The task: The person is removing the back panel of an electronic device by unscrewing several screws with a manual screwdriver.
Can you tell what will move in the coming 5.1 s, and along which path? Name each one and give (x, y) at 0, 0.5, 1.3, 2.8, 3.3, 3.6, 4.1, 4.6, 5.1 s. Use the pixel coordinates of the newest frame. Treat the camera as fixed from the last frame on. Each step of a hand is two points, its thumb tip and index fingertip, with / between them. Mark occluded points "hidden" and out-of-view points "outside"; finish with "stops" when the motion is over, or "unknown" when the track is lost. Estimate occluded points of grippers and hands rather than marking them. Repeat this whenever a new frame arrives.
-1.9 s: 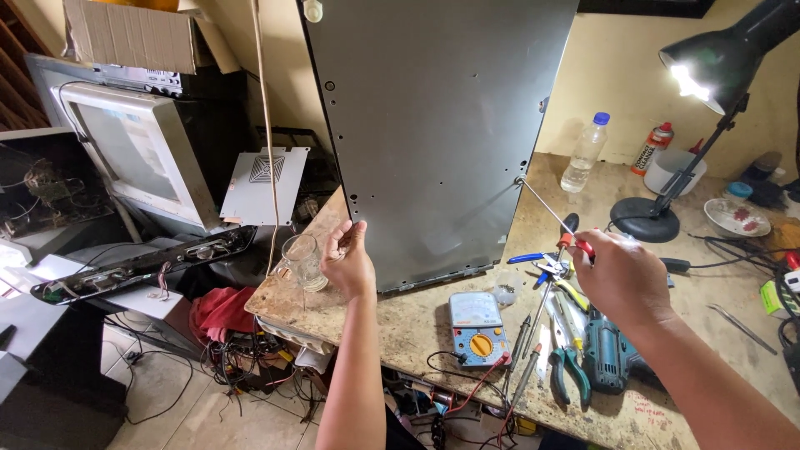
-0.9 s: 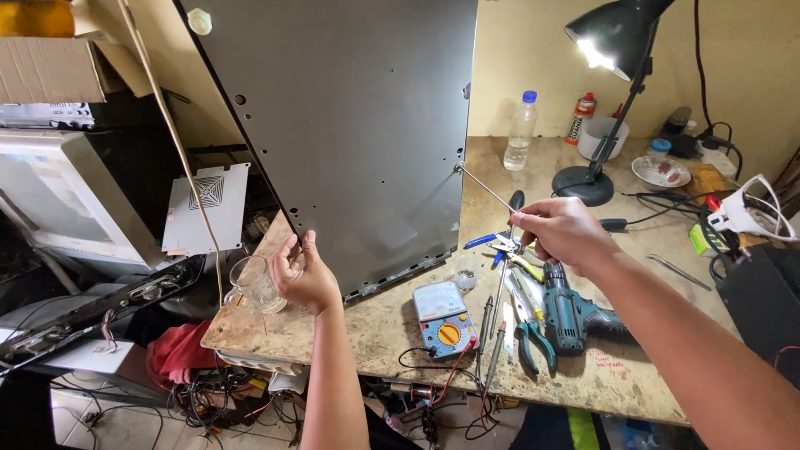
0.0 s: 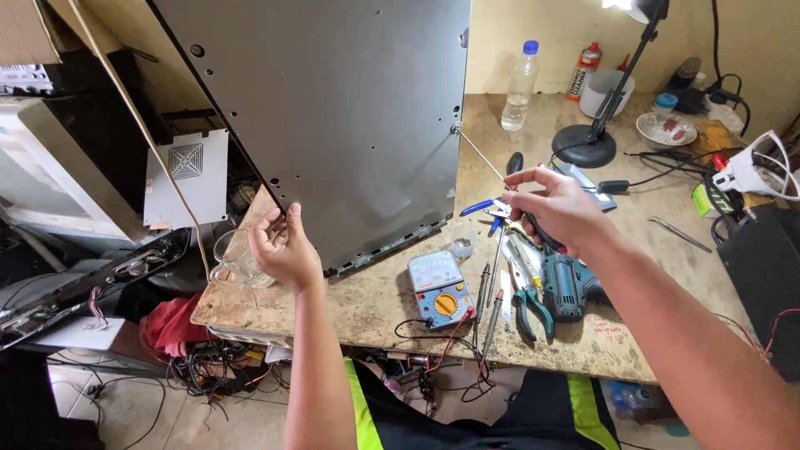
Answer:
long screwdriver with red and black handle: (512, 193) (559, 316) (567, 261) (525, 248) (530, 247) (533, 251) (552, 254) (534, 260) (534, 250)
small metal screw: hidden hidden hidden hidden (476, 240) (473, 239) (464, 245) (448, 256) (431, 257)
left hand: (294, 204)/(278, 213) (303, 215)/(279, 218) (478, 258)/(458, 213) (472, 274)/(477, 233) (482, 259)/(477, 234) (481, 251)/(475, 236) (461, 244)/(464, 241) (444, 255)/(448, 261) (427, 257)/(432, 256)
right hand: (508, 199)/(507, 183) (565, 326)/(560, 314) (590, 285)/(596, 264) (534, 257)/(525, 240) (546, 265)/(542, 241) (551, 273)/(550, 245) (580, 269)/(582, 251) (565, 271)/(562, 252) (564, 253)/(565, 241)

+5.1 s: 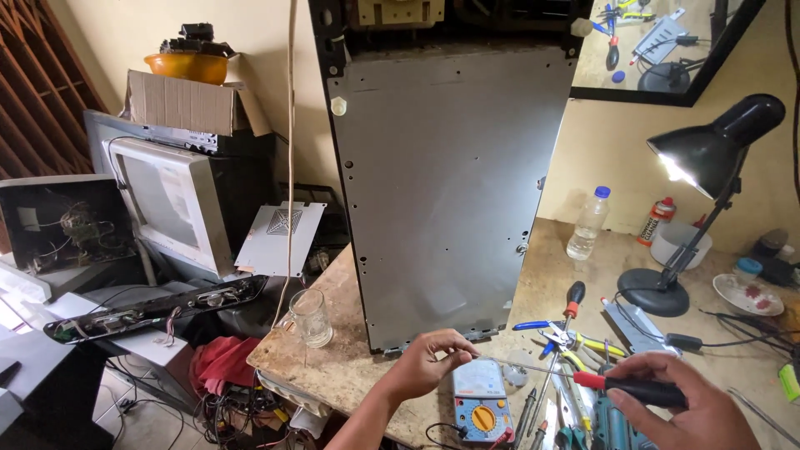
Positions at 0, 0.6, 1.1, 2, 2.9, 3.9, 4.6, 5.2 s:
long screwdriver with red and black handle: (580, 378) (655, 307) (746, 284) (642, 265) (694, 290) (703, 304) (721, 327) (681, 339)
small metal screw: (476, 356) (518, 231) (627, 202) (585, 187) (619, 189) (628, 204) (633, 221) (579, 227)
left hand: (473, 356)/(478, 356) (487, 199)/(473, 147) (520, 123)/(506, 46) (559, 150)/(537, 53) (559, 149)/(532, 46) (569, 87)/(533, 53) (570, 85)/(531, 50) (399, 160)/(309, 152)
right hand: (610, 388)/(613, 377) (702, 346)/(733, 346) (786, 325)/outside (650, 296)/(669, 298) (708, 330)/(740, 336) (718, 336)/(746, 344) (736, 358)/(772, 366) (695, 371)/(738, 383)

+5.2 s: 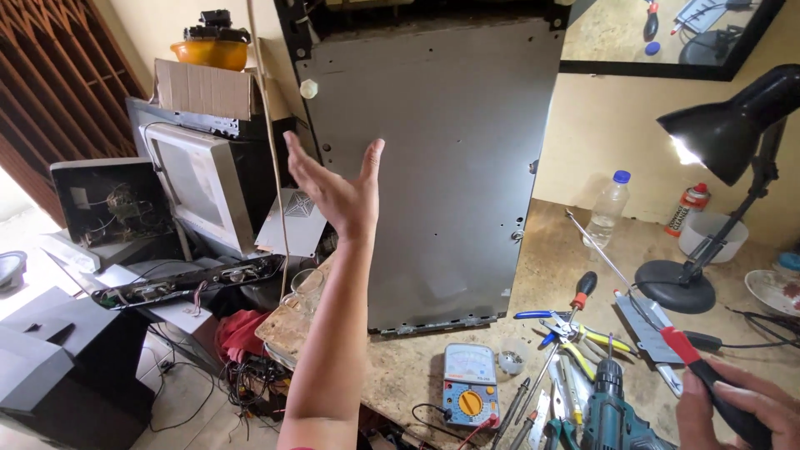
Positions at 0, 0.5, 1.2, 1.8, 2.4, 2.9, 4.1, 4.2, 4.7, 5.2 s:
long screwdriver with red and black handle: (669, 335) (449, 275) (368, 247) (331, 237) (330, 244) (326, 243) (342, 229) (350, 231) (332, 242) (313, 248)
small metal screw: (569, 212) (352, 188) (281, 174) (297, 174) (296, 170) (293, 172) (273, 170) (282, 170) (281, 172) (270, 173)
left hand: (376, 141)/(285, 134) (359, 170)/(310, 146) (336, 171)/(308, 161) (333, 168)/(316, 160) (332, 166)/(304, 160) (328, 165)/(307, 160) (323, 170)/(304, 166) (324, 170)/(304, 167) (337, 176)/(299, 144) (345, 178)/(305, 140)
right hand: (681, 371)/(725, 386) (454, 313)/(469, 318) (363, 280)/(364, 282) (314, 284)/(307, 273) (338, 306)/(295, 279) (303, 295)/(316, 266) (311, 248)/(350, 247) (318, 245)/(359, 244) (299, 255)/(339, 243) (290, 276)/(318, 252)

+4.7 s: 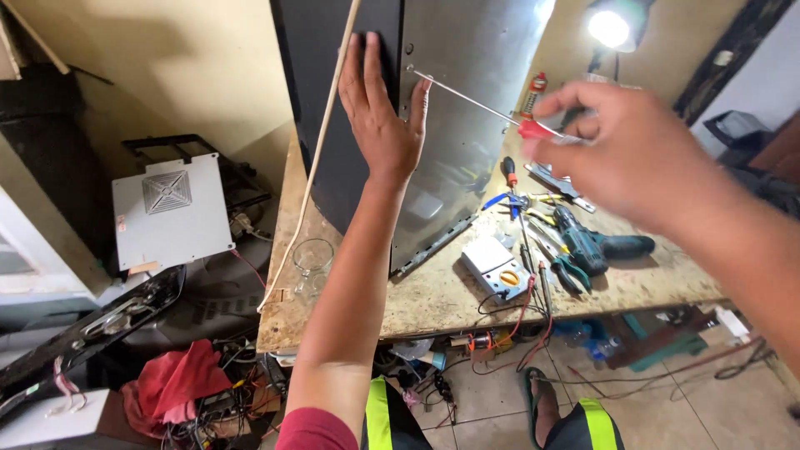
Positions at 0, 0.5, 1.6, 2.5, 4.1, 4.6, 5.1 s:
long screwdriver with red and black handle: (525, 127) (521, 133) (517, 120) (518, 134) (507, 238) stops
right hand: (519, 145)/(531, 126) (513, 172)/(530, 137) (561, 119)/(538, 116) (520, 140)/(535, 127) (759, 433)/(721, 404) (770, 297)/(770, 296) (747, 276)/(745, 274)

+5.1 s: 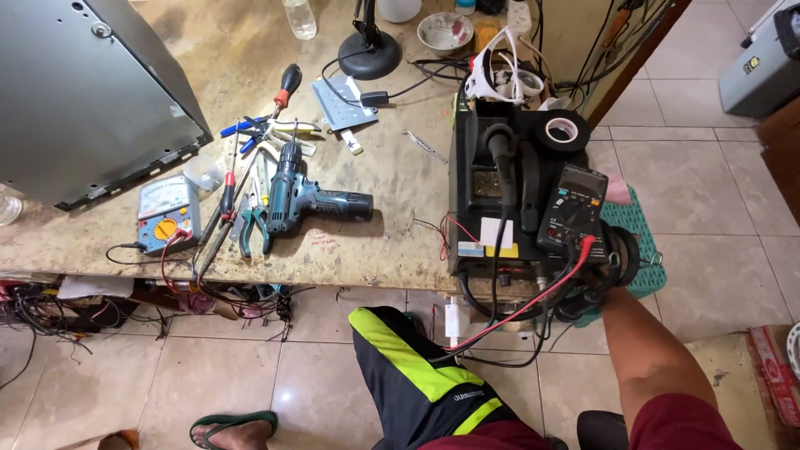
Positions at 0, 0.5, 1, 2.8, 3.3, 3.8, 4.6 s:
left hand: (272, 440)/(196, 444) (276, 418)/(227, 421) (273, 412)/(211, 428) unknown
right hand: (595, 260)/(604, 256) (608, 265)/(617, 258) (614, 274)/(621, 266) (582, 259)/(585, 250) (594, 262)/(597, 251) (588, 290)/(588, 276) (587, 292)/(586, 280)

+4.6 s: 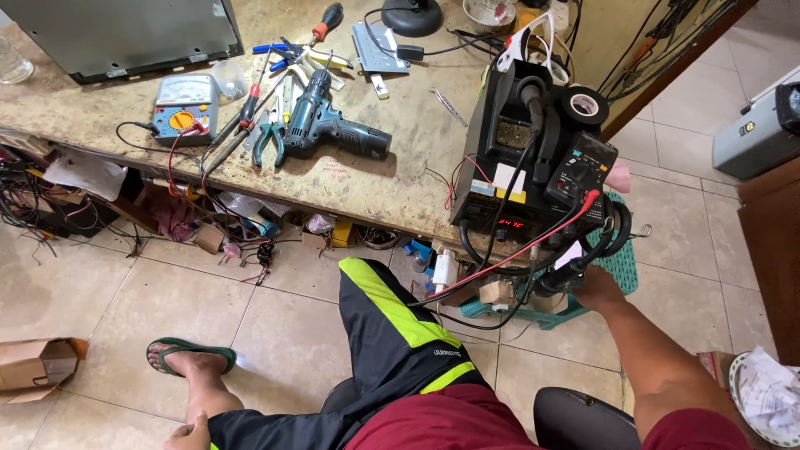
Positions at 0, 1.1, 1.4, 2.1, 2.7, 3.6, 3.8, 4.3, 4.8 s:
left hand: (202, 409)/(205, 433) (259, 249)/(239, 231) (291, 201)/(281, 195) (297, 203)/(280, 197) (300, 202)/(282, 196) (279, 228)/(277, 206) (276, 219)/(271, 201) (254, 218)/(256, 193) (180, 157)/(186, 150)
right hand: (571, 285)/(571, 275) (577, 277)/(576, 257) (574, 283)/(577, 279) (572, 286)/(573, 274) (585, 280)/(601, 257) unknown

